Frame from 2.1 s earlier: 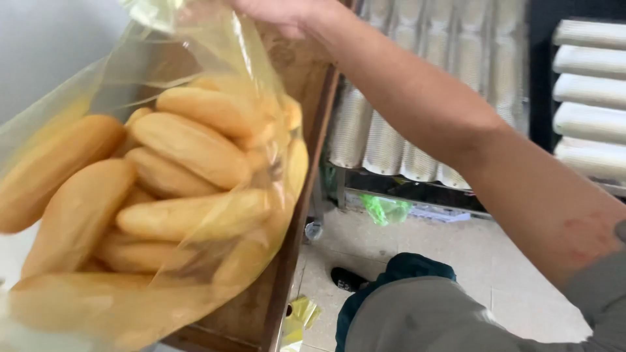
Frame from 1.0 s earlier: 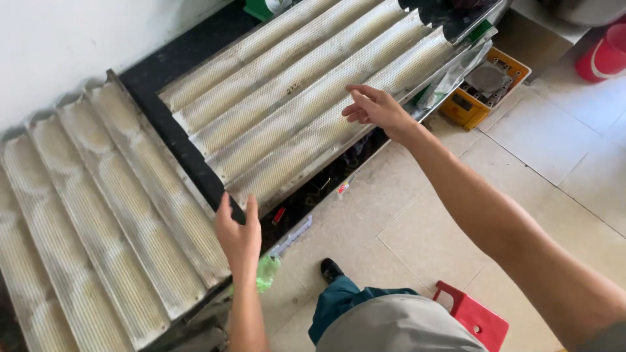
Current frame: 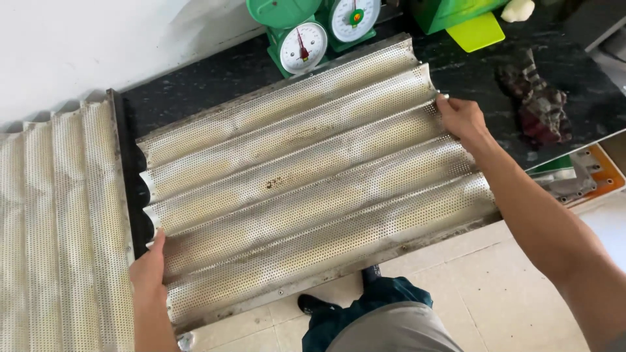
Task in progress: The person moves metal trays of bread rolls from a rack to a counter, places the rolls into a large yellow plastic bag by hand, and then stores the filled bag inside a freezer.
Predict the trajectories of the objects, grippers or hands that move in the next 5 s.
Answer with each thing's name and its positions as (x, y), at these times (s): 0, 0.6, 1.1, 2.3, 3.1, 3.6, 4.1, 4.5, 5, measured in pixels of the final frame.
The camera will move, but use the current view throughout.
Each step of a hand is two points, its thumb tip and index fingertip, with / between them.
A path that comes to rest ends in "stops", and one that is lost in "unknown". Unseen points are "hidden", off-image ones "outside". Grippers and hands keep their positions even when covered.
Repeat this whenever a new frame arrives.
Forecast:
empty perforated baguette tray: (313, 186) (322, 158) (260, 172) (260, 172) hidden hidden hidden hidden hidden
empty perforated baguette tray: (59, 235) (59, 235) (43, 251) (28, 231) (270, 197) (285, 174) (285, 174) (285, 174) hidden
left hand: (161, 232)/(160, 242) (162, 226)/(165, 241) (53, 341)/outside (63, 341)/(51, 335) (157, 232)/(168, 207) unknown
right hand: (436, 97)/(440, 106) (434, 89)/(440, 90) (252, 131)/(255, 117) (148, 204)/(159, 175) (363, 243)/(363, 232) (354, 259)/(345, 268) outside outside outside

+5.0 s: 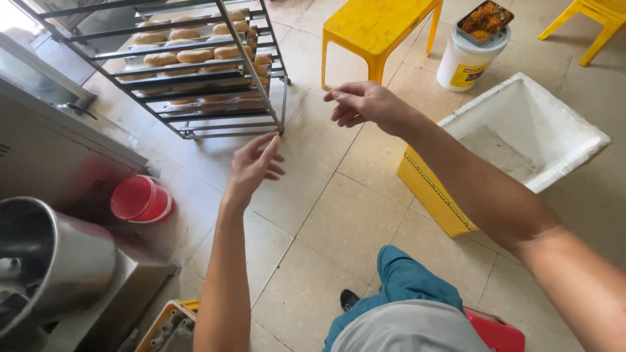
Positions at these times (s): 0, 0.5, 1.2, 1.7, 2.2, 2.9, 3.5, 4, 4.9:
wheeled metal tray rack: (186, 64) (186, 64) (188, 70) (231, 55) (259, 60) (257, 48) (221, 56) stops
left hand: (274, 143)/(276, 135) (296, 29)/(280, 23) outside outside outside/(208, 14) outside/(201, 16) (213, 64)/(189, 51) outside outside
right hand: (335, 96)/(325, 102) (364, 40)/(354, 48) (380, 38)/(373, 46) (377, 42)/(370, 51) (346, 54)/(339, 65) (295, 86)/(290, 95) (280, 112)/(276, 120) (191, 223)/(193, 230) outside

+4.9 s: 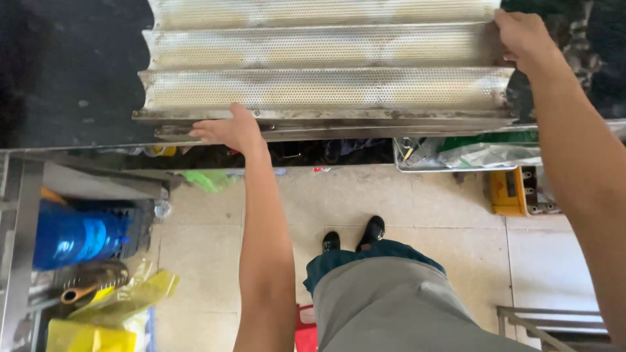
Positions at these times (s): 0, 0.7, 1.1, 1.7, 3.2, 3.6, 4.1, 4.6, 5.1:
empty perforated baguette tray: (328, 49) (335, 47) (352, 54) (481, 132) outside outside outside outside outside
wheeled metal tray rack: (553, 330) (553, 330) (553, 330) (553, 330) (553, 330) (553, 330) outside outside outside
left hand: (230, 102)/(191, 128) (223, 133)/(206, 142) (229, 140)/(248, 136) unknown
right hand: (498, 17)/(500, 14) (500, 22)/(486, 26) (523, 36)/(500, 42) outside/(597, 339) outside outside outside outside outside

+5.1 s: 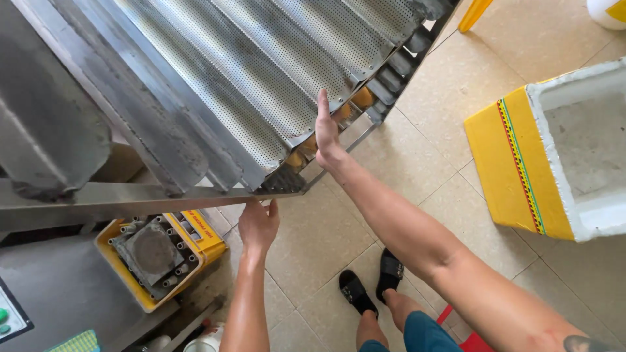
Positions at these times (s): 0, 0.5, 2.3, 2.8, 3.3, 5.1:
empty perforated baguette tray: (279, 64) (271, 79) (271, 79) hidden hidden hidden
wheeled metal tray rack: (215, 103) (221, 113) (180, 193) (180, 193) hidden hidden
perforated tray of bread rolls: (293, 150) (317, 130) outside hidden outside outside
left hand: (276, 202)/(261, 199) (272, 197)/(257, 194) outside outside outside unknown
right hand: (325, 94)/(319, 94) (322, 103)/(310, 109) outside/(604, 331) unknown

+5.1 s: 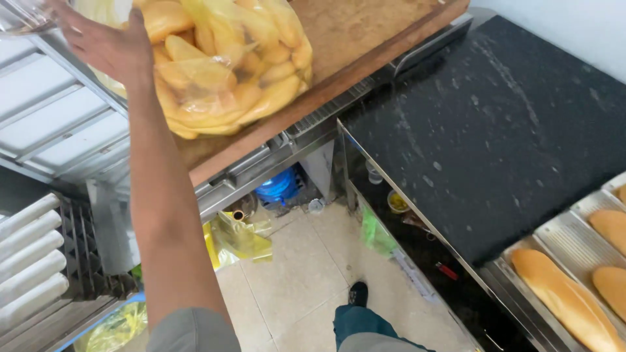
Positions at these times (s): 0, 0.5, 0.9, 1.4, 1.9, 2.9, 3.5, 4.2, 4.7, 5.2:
yellow plastic bag of bread rolls: (215, 66) (226, 56) (303, 59) (407, 63) (443, 75) (564, 119) (538, 116) (491, 93) (511, 96) (504, 100)
bread roll: hidden hidden hidden (625, 213) outside hidden hidden hidden hidden hidden
bread roll: (596, 286) (596, 286) (596, 286) (596, 286) (596, 286) (593, 268) (579, 319) (575, 27) hidden hidden
bread roll: (611, 288) (611, 288) (611, 288) (611, 288) (611, 288) (611, 288) (590, 276) (596, 97) stops
left hand: (134, 9)/outside (223, 5)/(211, 22) unknown

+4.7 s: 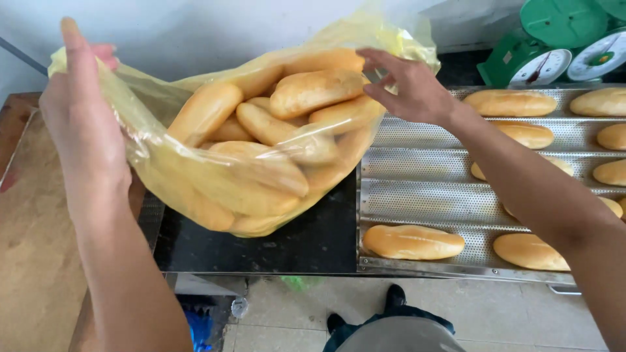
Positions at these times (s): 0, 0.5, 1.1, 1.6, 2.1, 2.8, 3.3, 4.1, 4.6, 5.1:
yellow plastic bag of bread rolls: (264, 142) (265, 143) (286, 152) (292, 160) (296, 155) (275, 125) (301, 123) (266, 132) (256, 136) (248, 140)
bread roll: hidden hidden hidden (303, 57) (303, 57) (314, 38) outside hidden hidden hidden
bread roll: (518, 135) (518, 135) (518, 135) (518, 135) (518, 135) (518, 135) (518, 135) (518, 135) (494, 129) (472, 121)
left hand: (53, 56)/(110, 58) (13, 141)/(79, 147) (255, 138)/(261, 116) (248, 64)/(255, 58) (245, 55)/(264, 56) (263, 108)/(226, 111) (213, 109)/(219, 76) (152, 108)/(159, 102) unknown
right hand: (375, 78)/(371, 36) (384, 39)/(372, 37) (278, 54)/(273, 27) (340, 95)/(338, 84) (443, 21)/(435, 11) (348, 39)/(348, 31) outside (463, 104)/(468, 83) (513, 141)/(518, 123) (496, 126)/(500, 100)

